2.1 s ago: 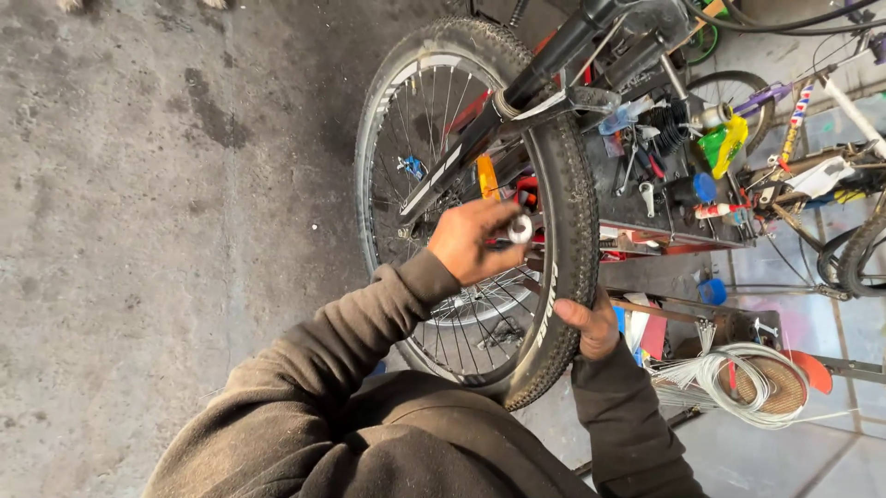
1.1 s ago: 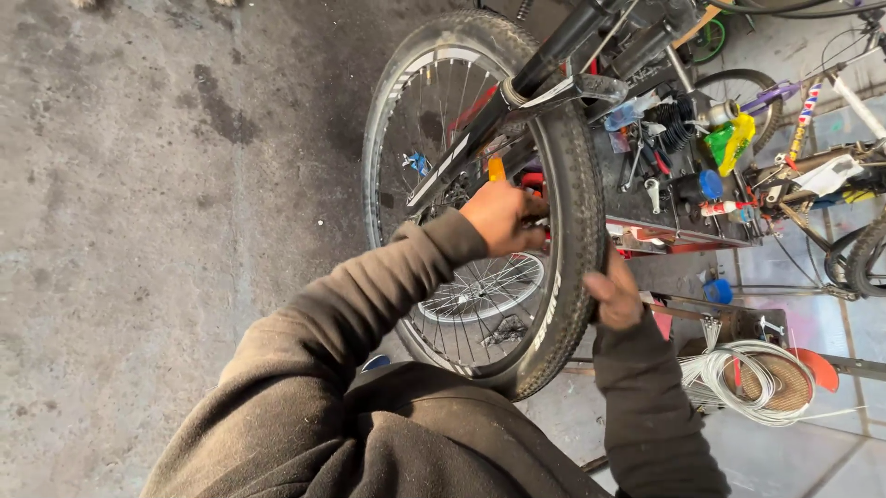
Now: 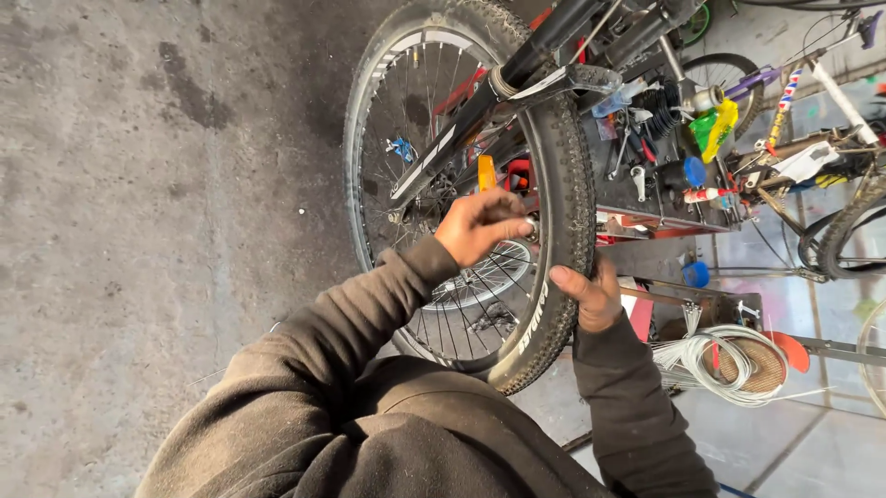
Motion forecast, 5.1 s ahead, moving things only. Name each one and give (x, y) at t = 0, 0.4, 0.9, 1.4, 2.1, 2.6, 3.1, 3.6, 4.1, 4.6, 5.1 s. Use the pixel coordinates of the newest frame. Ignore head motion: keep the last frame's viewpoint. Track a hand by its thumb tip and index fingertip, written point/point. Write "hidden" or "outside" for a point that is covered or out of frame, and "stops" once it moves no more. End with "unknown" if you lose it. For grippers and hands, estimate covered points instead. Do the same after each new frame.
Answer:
round silver spoke wrench: (532, 225) (526, 229) (527, 202) (529, 217) (532, 237) (532, 235) (526, 202) (523, 208) (524, 207) (528, 224) (524, 220)
left hand: (528, 231)/(524, 214) (532, 250)/(528, 215) (535, 226)/(537, 192) (530, 235)/(532, 216) (532, 244)/(541, 224) (533, 230)/(531, 214) (529, 201)/(522, 190) (533, 226)/(528, 201) (523, 217)/(525, 199) (528, 231)/(531, 207) (524, 225)/(525, 212)
right hand: (553, 273)/(562, 239) (552, 277)/(555, 242) (552, 290)/(551, 248) (548, 279)/(556, 231) (546, 284)/(553, 246) (541, 286)/(549, 243) (567, 239)/(566, 195) (549, 251)/(557, 212) (557, 252)/(566, 212) (557, 260)/(565, 218) (546, 271)/(553, 233)

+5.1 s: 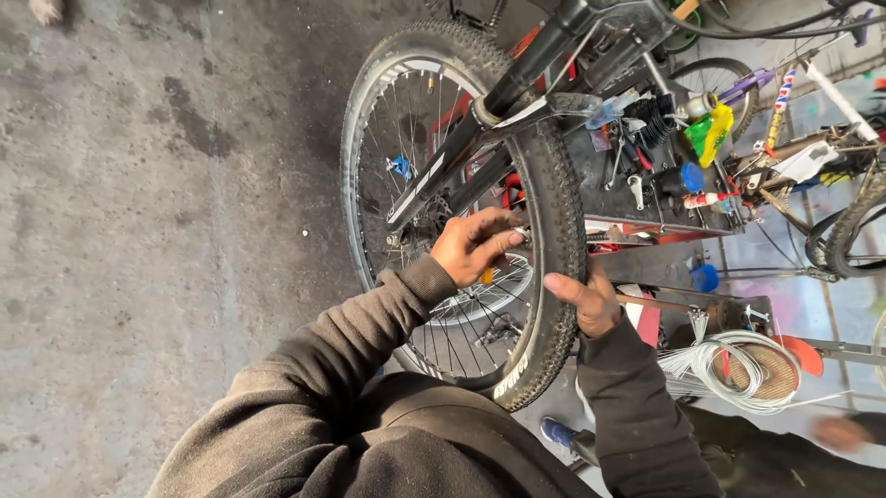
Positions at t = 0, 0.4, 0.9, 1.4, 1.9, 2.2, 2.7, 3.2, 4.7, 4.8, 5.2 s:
bicycle wheel with knobby black tire and orange reflector: (462, 216) (463, 222) (459, 230) (462, 239) (463, 241) (465, 239) (465, 232) (469, 230) (468, 219) (457, 205) (479, 220)
left hand: (520, 240)/(521, 227) (515, 233)/(509, 222) (520, 215)/(511, 208) (516, 249)/(508, 223) (509, 228)/(521, 219) (515, 237)/(519, 223) (509, 251)/(517, 232) (515, 221)/(519, 217) (526, 240)/(522, 211) (508, 229)/(504, 202) (509, 243)/(524, 215)
right hand: (544, 283)/(550, 246) (531, 303)/(545, 260) (548, 247)/(548, 214) (551, 244)/(547, 224) (550, 258)/(540, 239) (554, 256)/(544, 231) (558, 246)/(553, 228) (555, 249)/(543, 222) (547, 289)/(551, 255) (580, 254)/(582, 230) (571, 248)/(562, 223)

